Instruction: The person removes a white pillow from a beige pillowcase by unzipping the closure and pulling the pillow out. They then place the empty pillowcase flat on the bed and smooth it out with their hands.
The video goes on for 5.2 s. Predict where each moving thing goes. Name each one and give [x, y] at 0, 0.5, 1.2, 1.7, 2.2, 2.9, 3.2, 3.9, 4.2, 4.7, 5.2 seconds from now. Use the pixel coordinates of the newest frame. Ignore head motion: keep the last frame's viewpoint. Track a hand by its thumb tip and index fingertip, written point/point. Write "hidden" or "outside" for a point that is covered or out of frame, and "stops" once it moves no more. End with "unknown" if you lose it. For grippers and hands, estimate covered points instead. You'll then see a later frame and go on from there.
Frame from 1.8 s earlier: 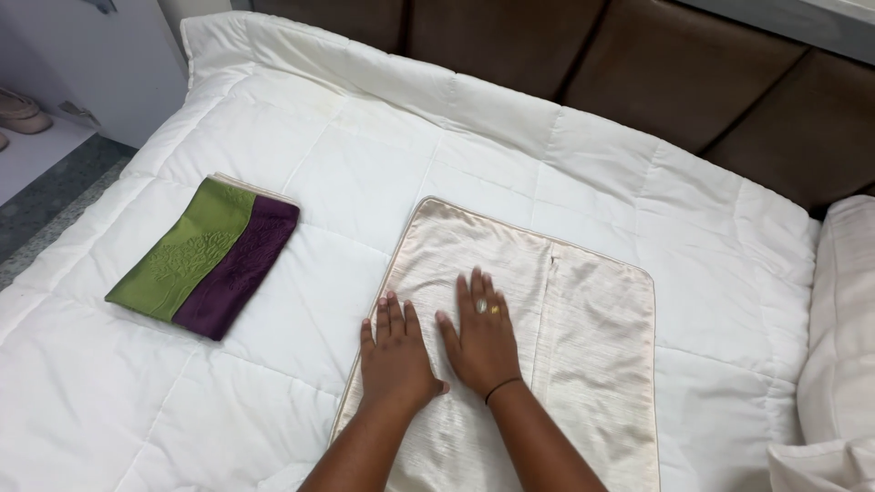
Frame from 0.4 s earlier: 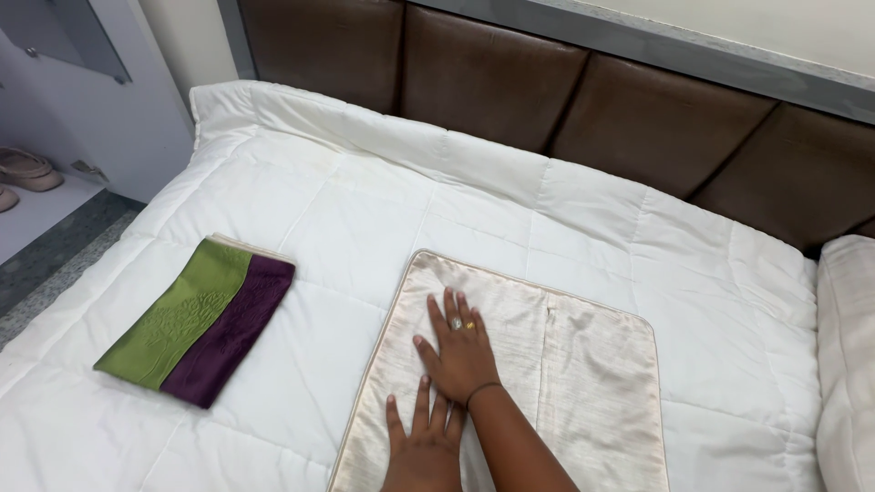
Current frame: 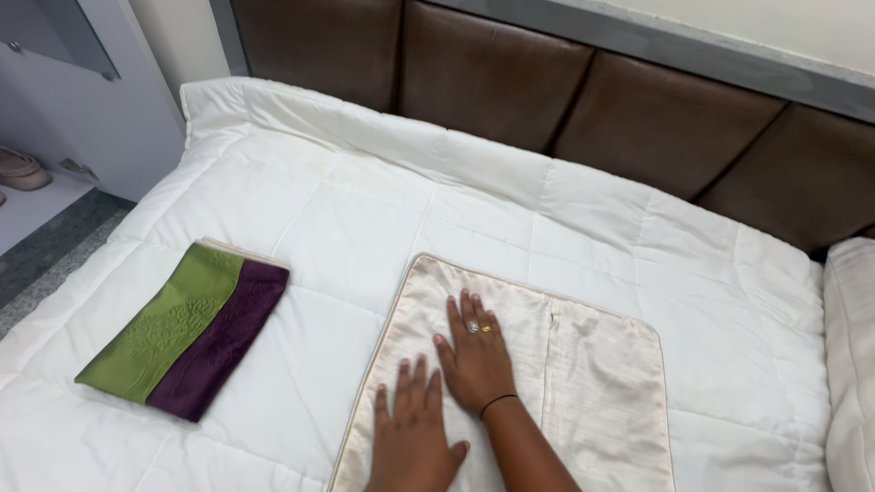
beige satin pillowcase: [511, 396] [513, 412] [527, 457] [529, 462] [527, 451] [521, 436] [521, 438] [522, 440] [521, 447] stops
left hand: [464, 459]/[437, 381] [450, 429]/[419, 366] [464, 449]/[428, 373] outside/[485, 412] outside/[561, 490] outside/[556, 490] stops
right hand: [438, 334]/[455, 298] [448, 405]/[482, 363] outside outside/[566, 489] outside/[572, 474] outside/[636, 460] outside/[588, 448] outside/[604, 451] outside/[599, 453] outside/[619, 451] outside/[632, 465]

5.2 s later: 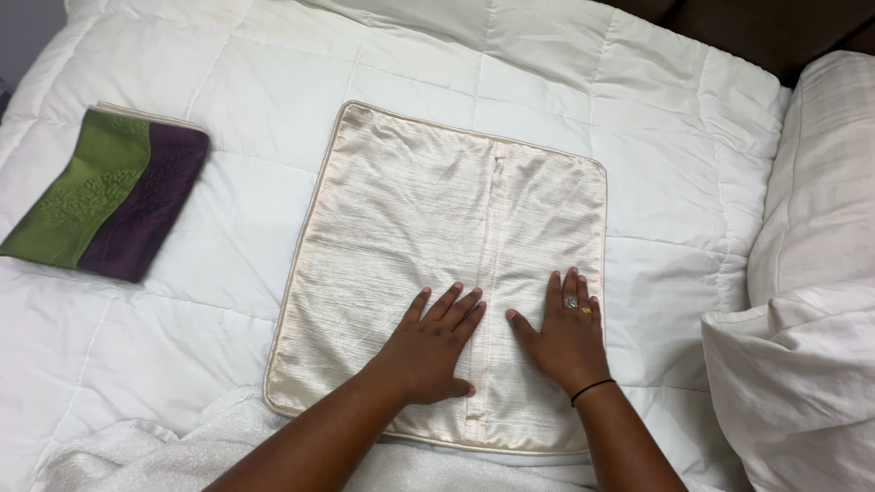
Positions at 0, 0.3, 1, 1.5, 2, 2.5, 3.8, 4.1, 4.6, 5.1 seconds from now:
beige satin pillowcase: [450, 276] [448, 275] [449, 276] [450, 283] [450, 280] [452, 286] [468, 265] [477, 270] [479, 266] [471, 275]
left hand: [473, 397]/[480, 305] [472, 396]/[480, 310] [474, 395]/[480, 306] [434, 372]/[443, 262] [368, 336]/[407, 244] [364, 363]/[405, 256] [454, 325]/[440, 254] [461, 326]/[447, 256] [440, 301]/[419, 239] [457, 323]/[442, 256]
right hand: [509, 316]/[557, 275] [487, 314]/[518, 269] [497, 314]/[529, 270] [483, 335]/[522, 272] [501, 395]/[533, 281] [549, 417]/[553, 299] [500, 312]/[537, 262] [494, 319]/[525, 264] [517, 311]/[553, 262] [491, 325]/[520, 269]

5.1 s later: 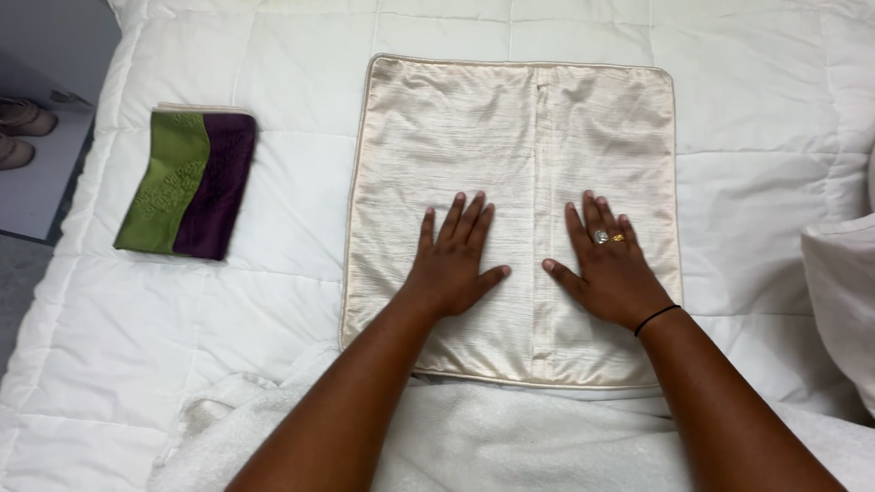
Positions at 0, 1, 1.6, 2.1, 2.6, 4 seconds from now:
beige satin pillowcase: [517, 216] [499, 215] [504, 227] [497, 225] [499, 234] [492, 234]
left hand: [507, 265]/[484, 200] [448, 223]/[400, 181] [454, 280]/[456, 201] [386, 290]/[406, 219] [492, 284]/[462, 205] [527, 320]/[522, 240]
right hand: [544, 264]/[570, 203] [553, 244]/[608, 193] [491, 320]/[483, 259] [498, 322]/[475, 263] [527, 266]/[544, 213] [544, 259]/[566, 211]

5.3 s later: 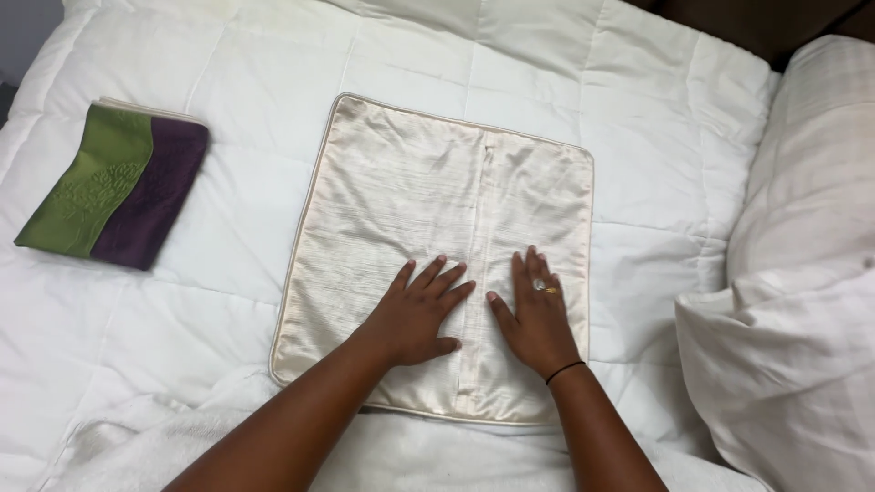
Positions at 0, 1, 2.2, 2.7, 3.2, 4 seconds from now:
left hand: [458, 351]/[470, 284] [451, 389]/[455, 315] [471, 403]/[469, 314] [475, 411]/[470, 313] [482, 393]/[473, 313] [481, 379]/[472, 301]
right hand: [491, 296]/[521, 256] [509, 339]/[535, 283] [555, 409]/[520, 283] [501, 385]/[508, 276] [478, 310]/[483, 263] [455, 184]/[478, 147]

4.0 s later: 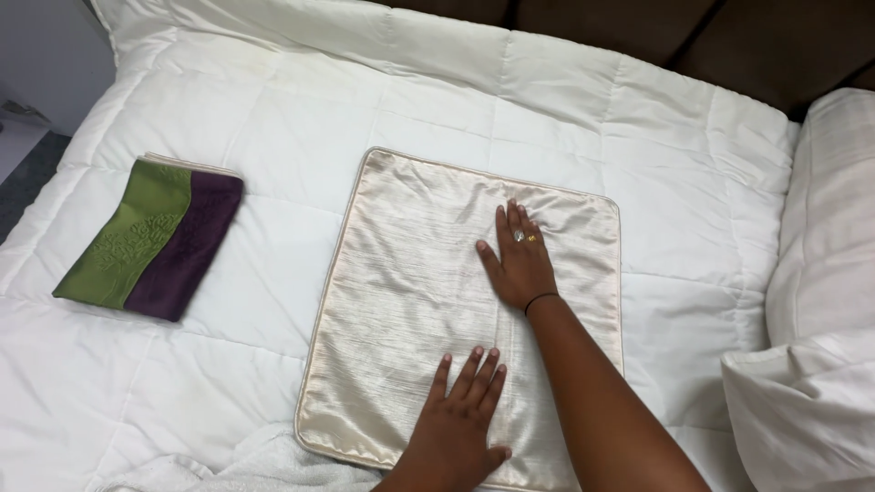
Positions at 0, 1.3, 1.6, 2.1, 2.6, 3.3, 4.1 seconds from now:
left hand: [510, 453]/[499, 367] [423, 340]/[378, 288] [454, 351]/[413, 295] [464, 353]/[446, 297] [478, 384]/[474, 328] [481, 391]/[462, 324] [459, 475]/[487, 346]
right hand: [480, 243]/[503, 206] [493, 394]/[527, 336] [517, 391]/[548, 332] [501, 408]/[514, 341] [525, 375]/[553, 320] [517, 378]/[546, 321] [579, 482]/[551, 340]

